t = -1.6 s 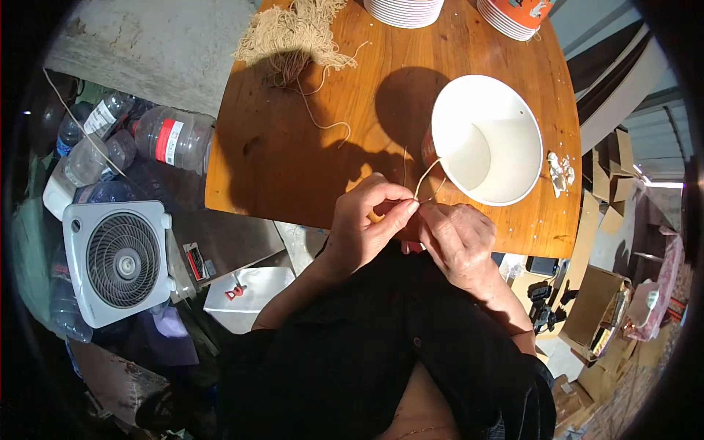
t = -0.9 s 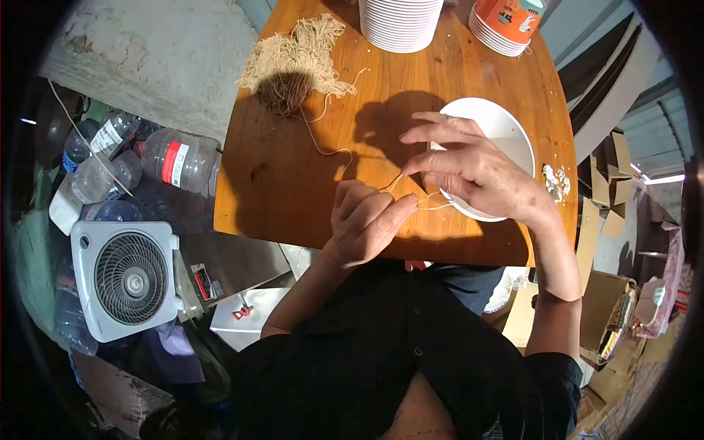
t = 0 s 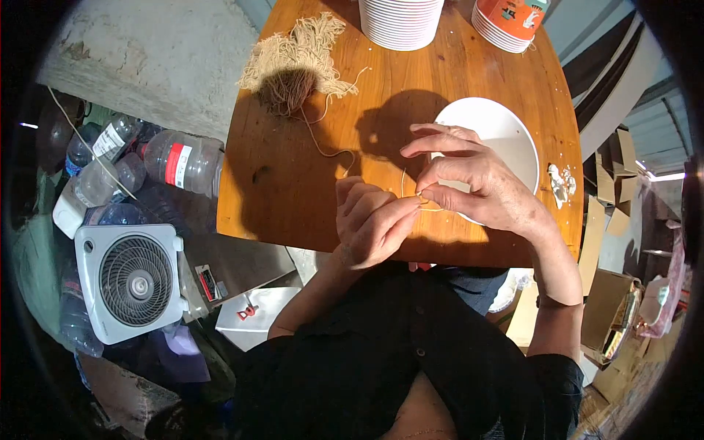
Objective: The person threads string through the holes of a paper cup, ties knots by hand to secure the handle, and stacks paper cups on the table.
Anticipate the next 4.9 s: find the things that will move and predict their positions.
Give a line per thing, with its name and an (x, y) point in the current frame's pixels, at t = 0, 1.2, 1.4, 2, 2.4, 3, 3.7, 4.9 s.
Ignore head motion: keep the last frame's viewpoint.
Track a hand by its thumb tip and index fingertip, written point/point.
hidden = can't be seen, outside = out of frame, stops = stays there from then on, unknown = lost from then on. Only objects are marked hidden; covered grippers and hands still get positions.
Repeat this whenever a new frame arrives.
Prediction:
left hand: (413, 205)/(414, 200) (408, 197)/(413, 194) (410, 198)/(416, 195) (415, 206)/(416, 200) (418, 215)/(418, 205) (417, 211)/(421, 205) (426, 216)/(423, 204) (422, 208)/(427, 206)
right hand: (427, 199)/(425, 191) (438, 204)/(435, 191) (433, 211)/(430, 194) (438, 227)/(427, 198) (436, 208)/(433, 193) (443, 210)/(444, 204) (437, 206)/(441, 205) (442, 207)/(446, 200)

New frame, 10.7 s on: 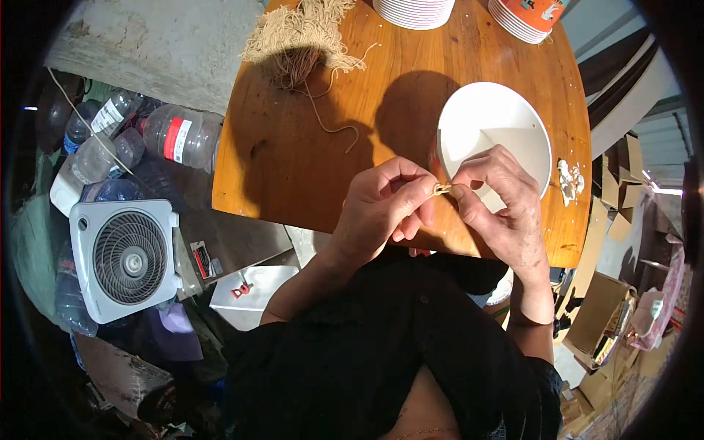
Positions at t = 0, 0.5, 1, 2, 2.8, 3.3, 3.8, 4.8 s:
piece of beige string: (442, 189) (445, 189) (442, 189) (443, 187) (445, 181) (455, 184) (458, 183) (419, 192)
left hand: (425, 178)/(430, 187) (430, 184)/(433, 191) (430, 183)/(433, 190) (426, 182)/(430, 185) (429, 191)/(426, 191) (436, 186)/(431, 184) (435, 196)/(436, 173) unknown
right hand: (458, 192)/(462, 183) (463, 188)/(463, 177) (454, 193)/(455, 182) (456, 188)/(456, 173) (463, 176)/(467, 170) unknown

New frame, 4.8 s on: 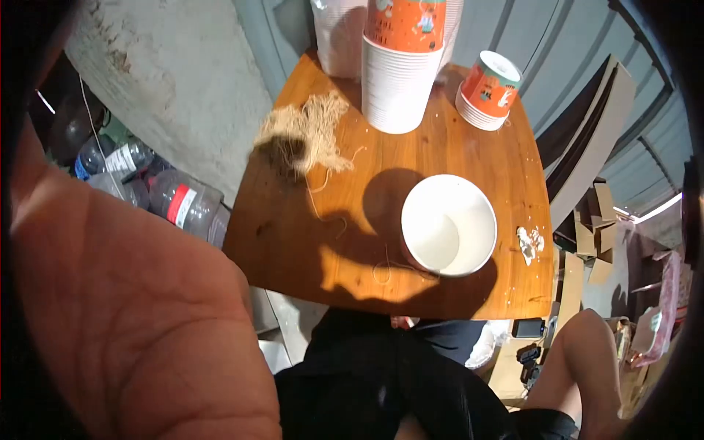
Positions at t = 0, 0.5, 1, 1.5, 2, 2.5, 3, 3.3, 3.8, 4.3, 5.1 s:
piece of beige string: (394, 265) (394, 265) (394, 265) (394, 265) (423, 272) (436, 286) (479, 235) (478, 241) (479, 229) (478, 229) (462, 208)

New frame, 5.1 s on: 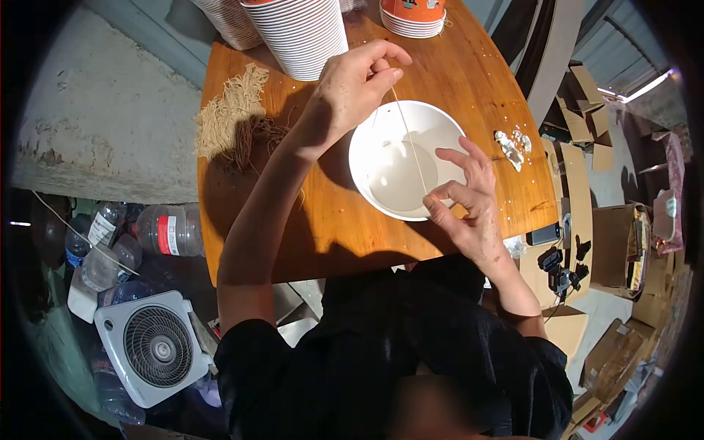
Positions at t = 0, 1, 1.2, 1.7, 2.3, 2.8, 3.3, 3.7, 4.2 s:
orange paper cup with white interior: (408, 161) (409, 157) (403, 170) (425, 155) (415, 156) (397, 154) (381, 156) stops
piece of beige string: (408, 136) (405, 140) (404, 137) (405, 166) (370, 212) (349, 205) (307, 190) (315, 201) (312, 199)
left hand: (397, 72)/(402, 63) (385, 70)/(389, 67) (385, 72)/(391, 70) (360, 185)/(360, 180) (325, 226)/(327, 223) (318, 249)/(319, 252) (268, 221)/(276, 215) (322, 227)/(327, 220) (305, 229)/(286, 205)
right hand: (431, 204)/(435, 204) (441, 214)/(440, 206) (450, 219)/(450, 212) (479, 155)/(480, 136) (438, 231)/(430, 209) (460, 196)/(450, 184) (453, 196)/(445, 182) (362, 242)/(357, 219) (354, 236)/(354, 228)

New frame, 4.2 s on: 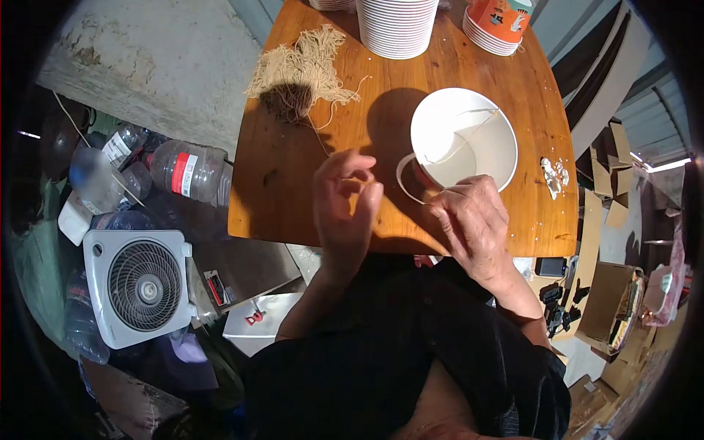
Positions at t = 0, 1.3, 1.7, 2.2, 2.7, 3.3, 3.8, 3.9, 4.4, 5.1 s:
orange paper cup with white interior: (463, 143) (462, 144) (462, 142) (458, 140) (458, 140) (460, 143) (464, 144) (464, 144) (461, 149) (470, 162)
piece of beige string: (407, 158) (393, 142) (407, 131) (402, 133) (402, 133) (403, 133) (411, 133) (411, 133) (403, 163) (443, 202)
left hand: (381, 189)/(372, 159) (345, 150)/(339, 149) (411, 183)/(410, 179) (415, 183)/(411, 180) (418, 181)/(413, 180) (421, 181)/(418, 177) (423, 183)/(418, 177) (419, 182)/(416, 176) (413, 194)/(413, 188) (441, 224)/(441, 219)
right hand: (431, 208)/(438, 199) (443, 195)/(457, 181) (445, 197)/(448, 177) (442, 195)/(440, 174) (441, 194)/(440, 173) (436, 173)/(431, 161) (453, 173)/(446, 167) (463, 170)/(457, 163) (516, 168)/(513, 170) (461, 238)/(464, 224)

